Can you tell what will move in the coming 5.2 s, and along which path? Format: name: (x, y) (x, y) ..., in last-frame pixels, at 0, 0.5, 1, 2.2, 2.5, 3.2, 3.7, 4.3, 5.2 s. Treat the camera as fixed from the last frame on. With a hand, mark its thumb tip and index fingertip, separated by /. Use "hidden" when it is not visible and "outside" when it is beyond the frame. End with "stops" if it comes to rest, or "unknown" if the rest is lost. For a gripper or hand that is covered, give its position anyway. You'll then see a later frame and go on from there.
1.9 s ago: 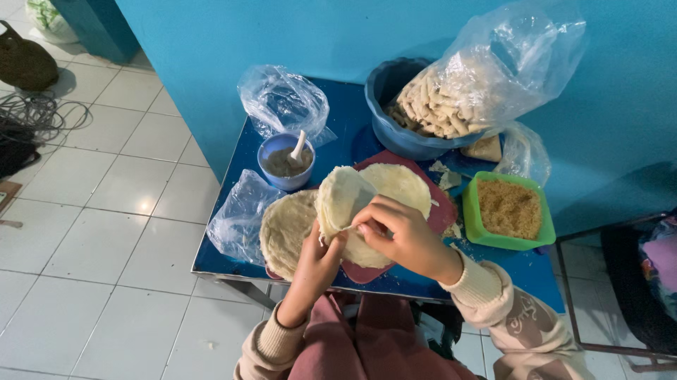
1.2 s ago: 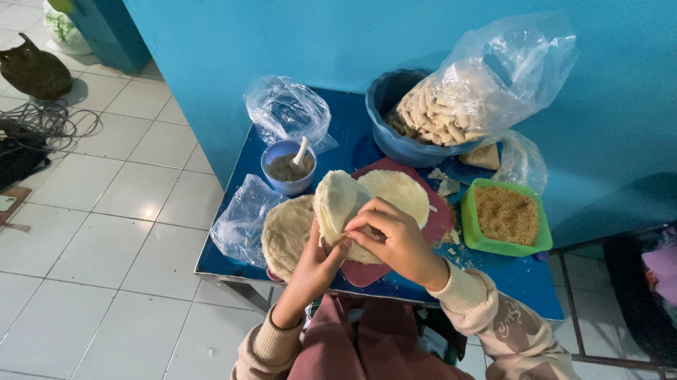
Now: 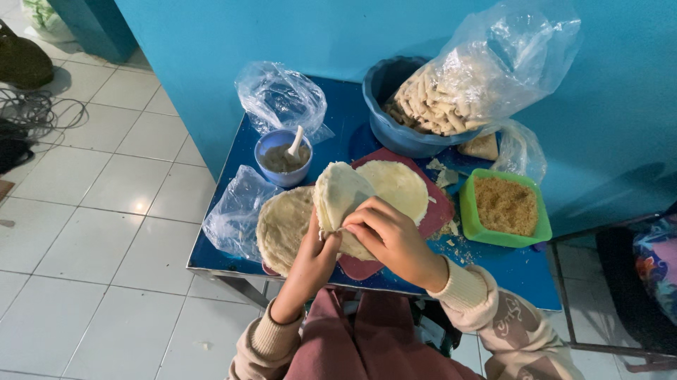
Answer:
stack of round pastry wrappers: (343, 203) (345, 204) (345, 204) (344, 220) (313, 215) (286, 207) (294, 207) (338, 199) (334, 202)
thin round pastry wrapper: hidden hidden hidden (396, 182) (406, 161) (383, 198) (383, 197) (397, 183) (397, 183)
left hand: (338, 235)/(325, 195) (344, 240)/(332, 198) (339, 235)/(327, 196) (311, 231)/(314, 202) (272, 226)/(283, 204) (248, 221)/(254, 195) (257, 225)/(265, 196) (335, 236)/(318, 189) (340, 234)/(309, 192)
right hand: (348, 230)/(349, 224) (352, 229)/(350, 223) (351, 231)/(348, 226) (409, 146)/(418, 147) (431, 132)/(438, 135) (399, 168)/(403, 169) (406, 172)/(408, 166) (347, 242)/(350, 222) (358, 212)/(359, 208)

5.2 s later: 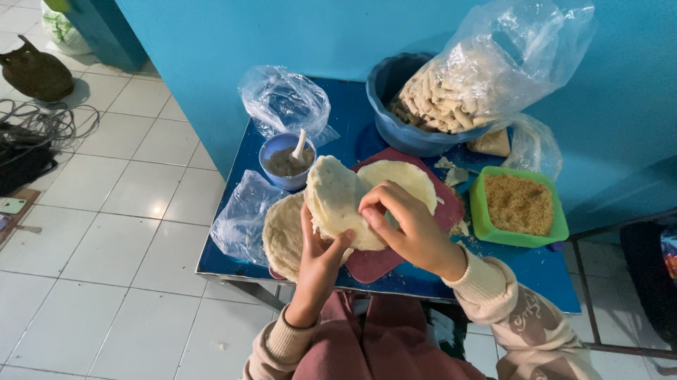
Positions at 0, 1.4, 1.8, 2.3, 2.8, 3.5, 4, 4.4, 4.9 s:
stack of round pastry wrappers: (341, 204) (345, 211) (351, 219) (348, 212) (357, 220) (347, 226) (355, 222) (341, 220) (327, 214)
left hand: (348, 236)/(317, 194) (350, 231)/(327, 201) (342, 231)/(334, 207) (340, 239)/(328, 196) (337, 234)/(327, 201) (336, 238)/(340, 219) (337, 239)/(333, 213) (316, 236)/(304, 206) (304, 240)/(297, 208)
right hand: (364, 214)/(366, 210) (355, 230)/(348, 214) (370, 196)/(370, 188) (339, 238)/(351, 208) (366, 195)/(371, 187) (345, 218)/(348, 212) (356, 191)/(367, 184) (355, 173)/(367, 167) (370, 166)/(381, 157)

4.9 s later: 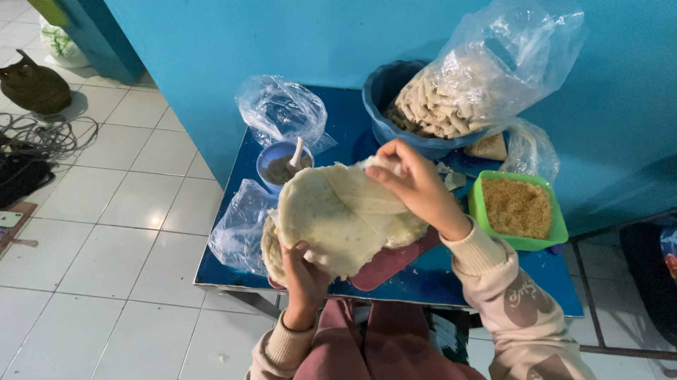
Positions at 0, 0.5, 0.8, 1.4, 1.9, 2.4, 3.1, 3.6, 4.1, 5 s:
stack of round pastry wrappers: (326, 222) (307, 220) (280, 212) (282, 211) (283, 211) (299, 210) (299, 211) (314, 212) (328, 214) (334, 221)
thin round pastry wrapper: (370, 192) (381, 182) (437, 168) (389, 205) (392, 206) (392, 210) (389, 210) (399, 200) stops
left hand: (303, 248)/(296, 216) (274, 241)/(289, 215) (247, 238)/(253, 209) (248, 233)/(257, 205) (250, 233)/(259, 203) (265, 230)/(274, 203) (266, 231)/(274, 203) (286, 223)/(287, 200) (336, 237)/(309, 206) (336, 234)/(318, 211)
right hand: (368, 172)/(378, 163) (399, 158)/(397, 135) (429, 154)/(425, 134) (412, 189)/(405, 161) (406, 189)/(402, 159) (368, 185)/(365, 175) (379, 185)/(378, 176) (381, 171)/(379, 165) (347, 244)/(346, 224) (356, 194)/(357, 188)

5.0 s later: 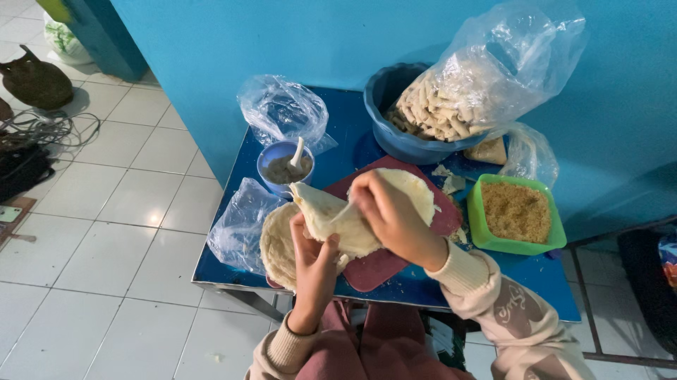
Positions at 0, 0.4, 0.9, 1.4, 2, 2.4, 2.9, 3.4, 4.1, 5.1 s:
stack of round pastry wrappers: (333, 222) (338, 223) (332, 231) (339, 236) (319, 235) (286, 231) (297, 232) (338, 232) (339, 226) (346, 231)
thin round pastry wrapper: hidden hidden hidden (371, 210) (369, 177) (406, 164) (388, 207) (389, 200) (389, 200) hidden
left hand: (335, 234)/(318, 211) (329, 235)/(315, 212) (319, 240)/(318, 212) (325, 246)/(304, 210) (290, 254)/(289, 222) (258, 244)/(263, 214) (270, 242)/(273, 211) (314, 237)/(308, 210) (345, 240)/(328, 212) (332, 245)/(316, 212)
right hand: (356, 195)/(356, 189) (354, 184)/(351, 179) (321, 220)/(325, 207) (342, 196)/(346, 194) (392, 143)/(392, 133) (406, 140)/(403, 129) (411, 179)/(406, 169) (397, 183)/(392, 169) (358, 230)/(363, 214) (365, 174)/(368, 170)

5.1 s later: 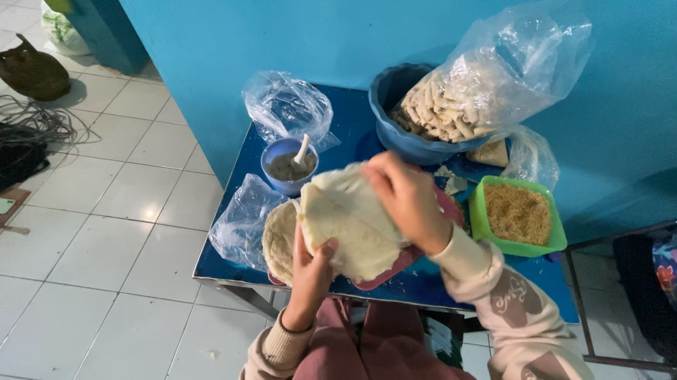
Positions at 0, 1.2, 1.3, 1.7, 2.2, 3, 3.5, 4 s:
stack of round pastry wrappers: (347, 230) (305, 233) (306, 233) (308, 233) (345, 226) (343, 221) stops
thin round pastry wrapper: (358, 196) (393, 206) (392, 206) (392, 205) (399, 192) stops
left hand: (332, 244)/(316, 211) (283, 241)/(281, 210) (283, 239)/(281, 209) (288, 238)/(281, 208) (336, 241)/(335, 215) (343, 237)/(334, 212) (351, 239)/(340, 218) (346, 237)/(337, 218)
right hand: (368, 172)/(371, 168) (411, 174)/(413, 172) (412, 175)/(414, 173) (412, 172)/(413, 168) (361, 260)/(355, 233) (354, 245)/(365, 224) (354, 240)/(362, 221) (353, 237)/(353, 220)

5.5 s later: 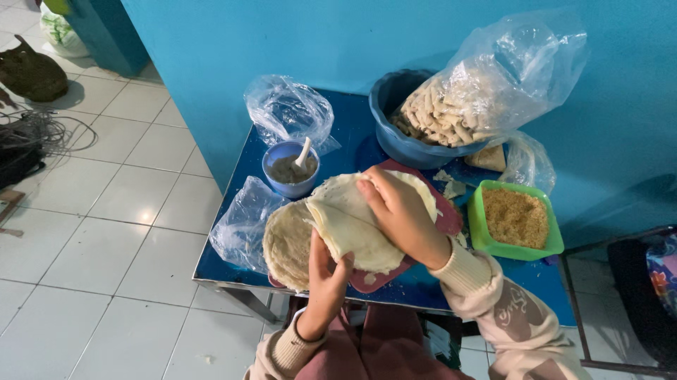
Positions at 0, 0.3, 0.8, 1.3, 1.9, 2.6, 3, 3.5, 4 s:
stack of round pastry wrappers: (351, 236) (351, 236) (305, 243) (300, 237) (306, 237) stops
thin round pastry wrapper: (350, 198) (355, 194) (410, 168) (392, 202) (392, 210) stops
left hand: (349, 257)/(327, 215) (330, 253)/(321, 215) (273, 254)/(277, 223) (269, 246)/(279, 219) (280, 243)/(286, 213) stops
right hand: (360, 184)/(365, 185) (370, 169)/(378, 172) (430, 134)/(436, 139) (408, 165)/(408, 169) (413, 182)/(416, 175) (425, 235)/(421, 225) (426, 232)/(423, 222) (428, 223)/(422, 214) (428, 224)/(427, 216)

